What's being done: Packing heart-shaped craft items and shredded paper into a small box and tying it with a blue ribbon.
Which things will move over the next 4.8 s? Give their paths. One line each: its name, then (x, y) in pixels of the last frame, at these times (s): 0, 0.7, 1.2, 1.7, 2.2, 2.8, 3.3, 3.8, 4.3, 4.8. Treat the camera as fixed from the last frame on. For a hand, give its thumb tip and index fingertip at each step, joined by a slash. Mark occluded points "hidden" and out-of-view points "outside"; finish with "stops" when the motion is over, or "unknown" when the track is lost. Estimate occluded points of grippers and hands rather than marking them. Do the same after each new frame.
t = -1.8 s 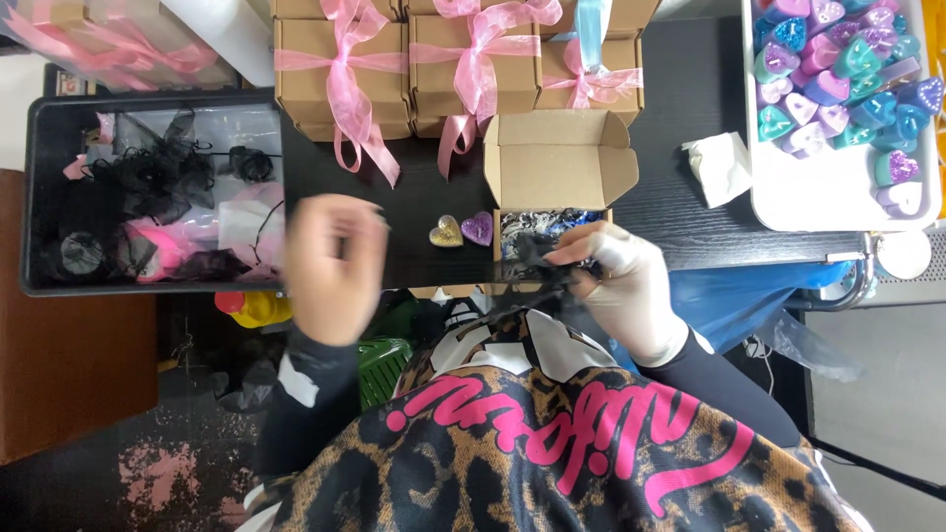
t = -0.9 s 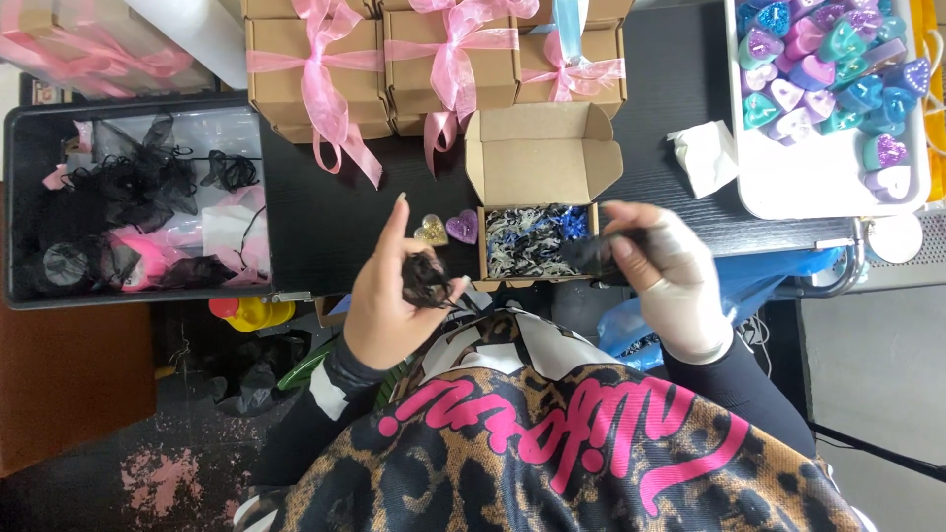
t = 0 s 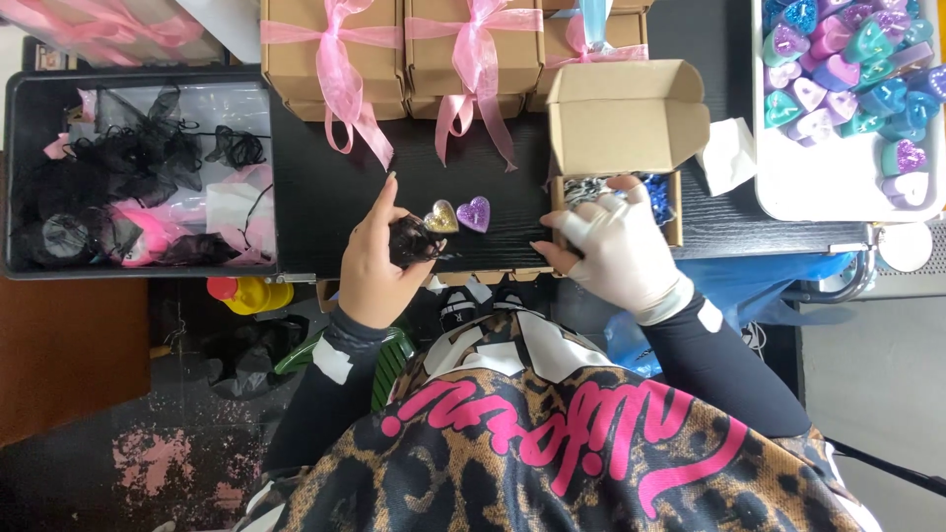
open cardboard box with shredded paper: (619, 173) (646, 155) stops
gold glitter heart: (440, 217) (441, 223) (476, 257) (511, 290) (545, 259) (528, 271) (543, 252) (559, 253) (547, 251) (542, 252)
black organza pouch: (412, 242) (402, 251) (403, 255) (456, 269) (502, 247) (494, 243) (491, 243) (500, 253) (506, 248) (513, 258)
black organza pouch: (566, 241) hidden hidden hidden (570, 255) (570, 282) (570, 309) (567, 310) (565, 310) (580, 325)
left hand: (436, 247)/(387, 178) (424, 256)/(381, 192) (423, 262)/(389, 195) (468, 275)/(468, 213) (511, 268)/(518, 183) (514, 261)/(510, 179) (500, 263)/(497, 174) (504, 255)/(515, 197) (514, 268)/(523, 211) (511, 275)/(519, 215)
right hand: (539, 250)/(547, 227) (466, 262)/(442, 219) (469, 245)/(417, 201) (514, 313)/(504, 265) (518, 290)/(547, 231) (506, 312)/(516, 255) (568, 256)/(524, 242) (553, 298)/(549, 235) (545, 288)/(532, 235) (581, 264)/(527, 237)

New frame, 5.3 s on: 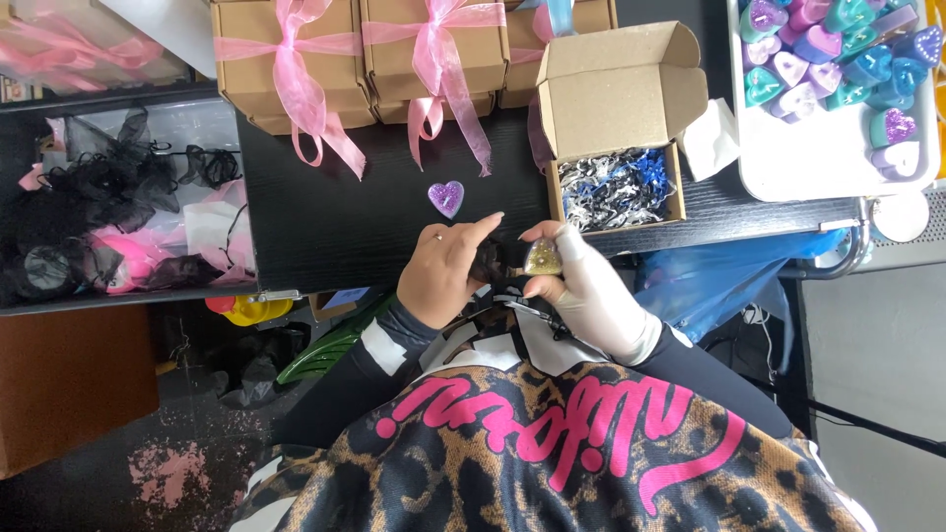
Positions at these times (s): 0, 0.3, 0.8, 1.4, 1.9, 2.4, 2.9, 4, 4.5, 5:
gold glitter heart: (542, 257) (528, 257) (508, 251) (490, 249) (485, 234) (492, 237) (484, 244) (490, 254) stops
black organza pouch: (492, 260) (488, 260) (479, 255) (484, 250) (482, 237) (492, 237) (488, 239) (495, 242) stops
left hand: (486, 266)/(495, 213) (487, 269)/(494, 220) (489, 276)/(489, 216) (503, 275)/(488, 200) (498, 261)/(484, 189) (505, 259)/(497, 207) (480, 226)/(486, 202) (464, 218)/(465, 202) (451, 217)/(440, 224) (451, 224)/(445, 221)
right hand: (520, 289)/(534, 233) (520, 280)/(528, 230) (490, 289)/(523, 227) (484, 286)/(503, 230) (491, 257)/(501, 230) (507, 254)/(509, 229) (509, 247)/(511, 234) (522, 251)/(535, 235) (552, 270)/(559, 250) (494, 248)/(507, 230)

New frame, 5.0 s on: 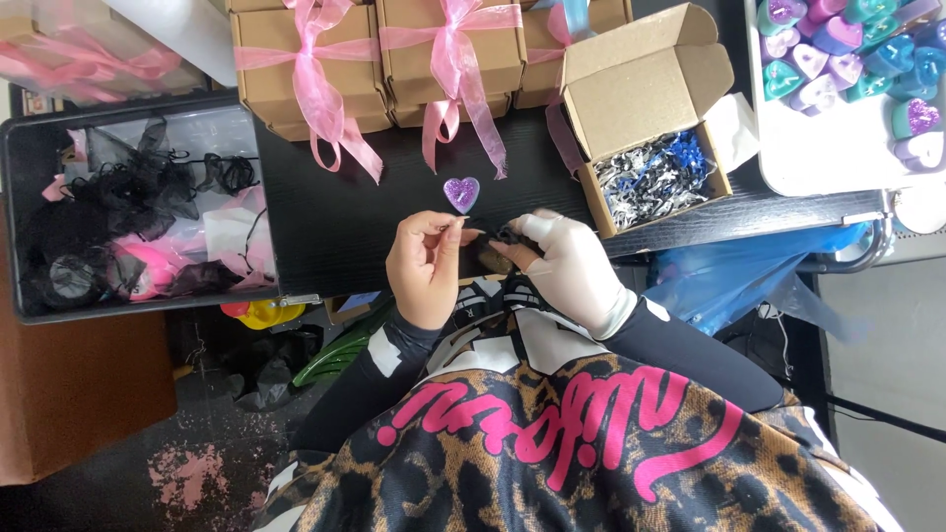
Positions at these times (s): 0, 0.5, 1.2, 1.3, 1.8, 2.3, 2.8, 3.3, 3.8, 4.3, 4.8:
gold glitter heart: (494, 259) (528, 274) (555, 263) (559, 264) (703, 188) (623, 199) (633, 205) stops
black organza pouch: (497, 251) (531, 268) (556, 262) (559, 263) (700, 189) (625, 194) (635, 201) (631, 200) (634, 192) stops
black organza pouch: hidden hidden hidden hidden hidden hidden hidden hidden (673, 256) (587, 273) (546, 282)
left hand: (455, 228)/(448, 225) (535, 300)/(508, 209) (554, 286)/(518, 206) (555, 286)/(525, 209) (564, 269)/(568, 240) (565, 282)/(575, 257) (566, 282)/(576, 262) (566, 281)/(577, 263) (576, 277)/(578, 260) (574, 280)/(551, 287) (501, 247)/(499, 289)
right hand: (497, 250)/(509, 232) (537, 270)/(553, 246) (559, 296)/(572, 248) (564, 292)/(579, 249) (708, 198)/(719, 156) (628, 209)/(624, 172) (649, 195)/(621, 183) (653, 191)/(614, 182) (741, 188)/(696, 123) (635, 194)/(598, 156) (548, 329)/(550, 292)

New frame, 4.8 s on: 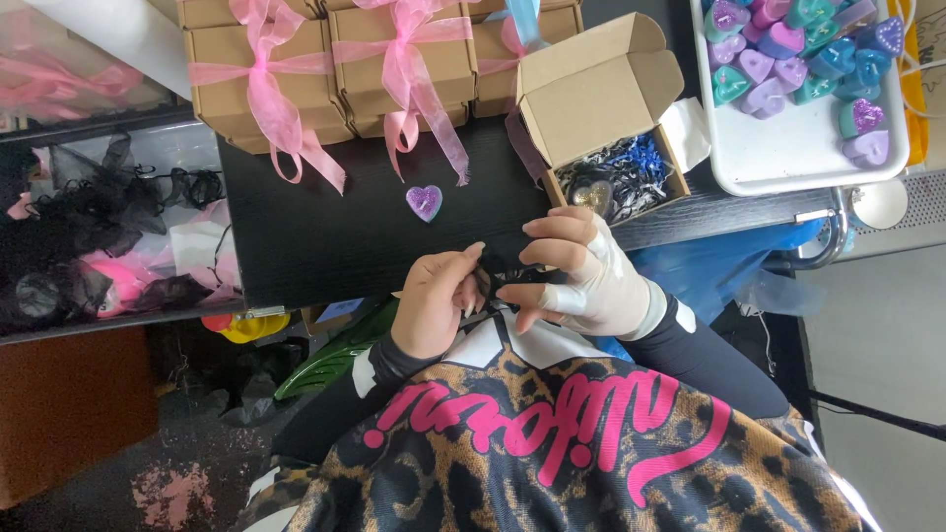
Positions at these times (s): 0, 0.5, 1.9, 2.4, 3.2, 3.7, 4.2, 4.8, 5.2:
purple glitter heart: (424, 202) (424, 202) (424, 202) (424, 202) (466, 236) (491, 256) (483, 248) (454, 241) (451, 244)
black organza pouch: (510, 281) (510, 307) (483, 327) (450, 308) (392, 283) (446, 260) (462, 252) (456, 241) (459, 242)
left hand: (467, 248)/(466, 290) (483, 267)/(472, 298) (473, 290)/(477, 275) (484, 343)/(476, 239) (403, 290)/(390, 236) (453, 277)/(457, 211) (480, 280)/(475, 205) (482, 258)/(462, 186) (469, 256)/(458, 180)
right hand: (511, 327)/(510, 290) (530, 316)/(542, 290) (502, 353)/(499, 326) (474, 344)/(457, 318) (438, 236)/(391, 205) (481, 299)/(488, 223) (471, 297)/(477, 220) (461, 284)/(469, 219) (467, 267)/(457, 215)

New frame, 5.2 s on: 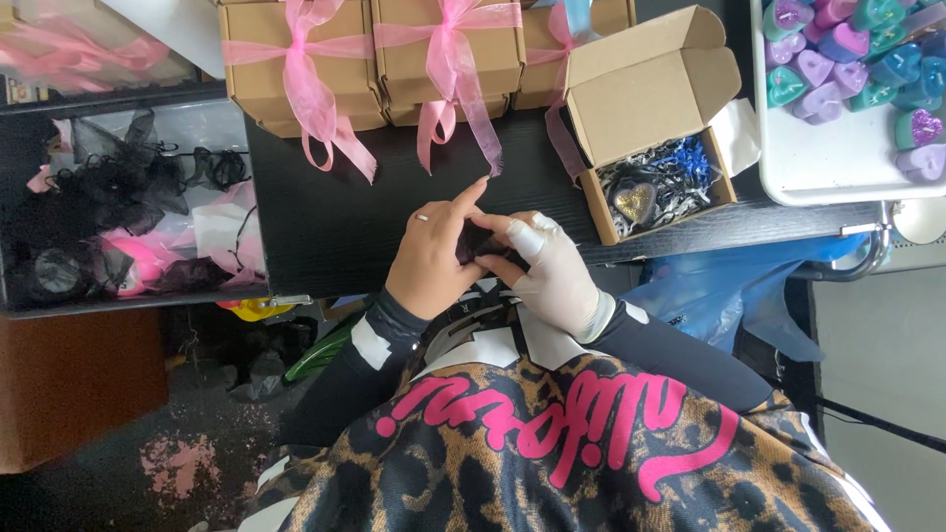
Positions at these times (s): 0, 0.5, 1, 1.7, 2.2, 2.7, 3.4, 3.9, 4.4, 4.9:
purple glitter heart: (471, 246) (466, 249) (470, 247) (471, 248) (484, 243) (484, 242) (479, 250) (480, 247) (482, 247) (508, 272)
black organza pouch: (477, 242) (490, 236) (491, 236) (483, 235) (496, 225) (490, 232) (483, 243) (487, 237) (488, 235) (510, 263)
left hand: (486, 257)/(481, 180) (494, 256)/(495, 192) (491, 234)/(485, 207) (469, 207)/(463, 189) (470, 208)/(463, 191) (439, 201)/(423, 186) (414, 163)/(385, 154) (474, 208)/(455, 188) (509, 288)/(461, 193) (528, 293)/(487, 208)
right hand: (484, 269)/(478, 215) (516, 257)/(526, 216) (524, 254)/(530, 220) (516, 245)/(521, 229) (511, 250)/(533, 183) (519, 240)/(531, 229) (546, 277)/(553, 268) (485, 273)/(514, 168) (501, 229)/(504, 218) (534, 234)/(538, 230)

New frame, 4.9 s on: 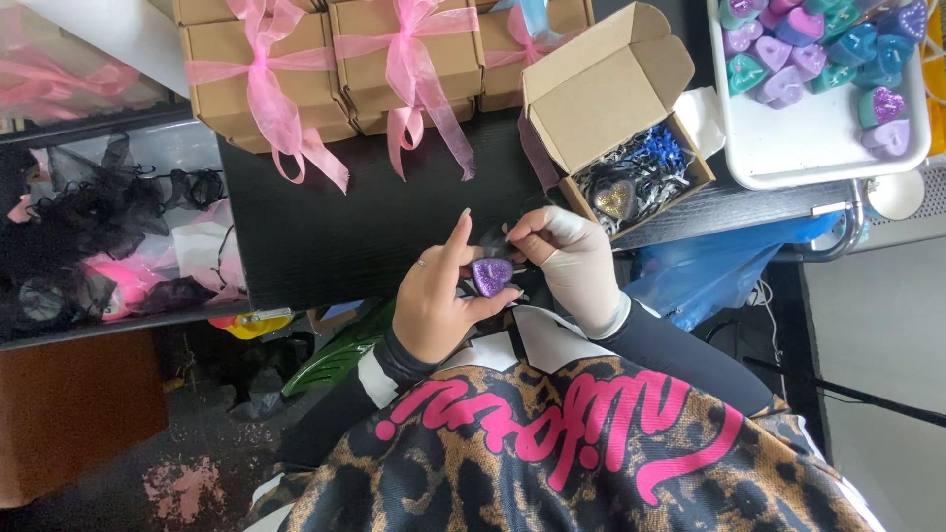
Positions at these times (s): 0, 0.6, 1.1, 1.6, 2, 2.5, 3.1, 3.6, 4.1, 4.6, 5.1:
open cardboard box with shredded paper: (621, 139) (621, 139) (630, 146) (627, 175) (547, 203) (527, 205) (527, 205) (527, 205) (527, 205) (523, 196) (514, 195)
gold glitter heart: (613, 199) (613, 199) (613, 199) (613, 199) (613, 199) (496, 261) (505, 258) (514, 252) (515, 250) (510, 243) hidden
purple glitter heart: (491, 275) (516, 286) (730, 212) (673, 208) (578, 250) (549, 256) (548, 256) (546, 258) (546, 247) (545, 240) (553, 249)
black organza pouch: (612, 194) (612, 194) (612, 194) (612, 194) (612, 194) (497, 247) (506, 251) (514, 248) (515, 247) (509, 240) hidden
black organza pouch: (494, 266) (516, 283) (723, 211) (670, 206) (575, 245) (543, 249) (540, 251) (545, 249) (546, 245) (545, 237) (554, 248)
left hand: (513, 295)/(465, 213) (548, 286)/(513, 251) (599, 271)/(607, 247) (582, 254)/(565, 244) (509, 283)/(491, 277) (500, 284)/(491, 252) (501, 273)/(511, 229) (520, 273)/(517, 235) (522, 269)/(520, 229) (516, 268)/(515, 222) (542, 272)/(554, 225)
right hand: (517, 236)/(520, 231) (530, 285)/(517, 291) (747, 206)/(718, 198) (679, 205)/(679, 192) (574, 250)/(580, 219) (545, 260)/(558, 232) (544, 257)/(551, 229) (536, 256)/(550, 220) (552, 272)/(543, 225) (556, 279)/(570, 198) (557, 282)/(578, 234)

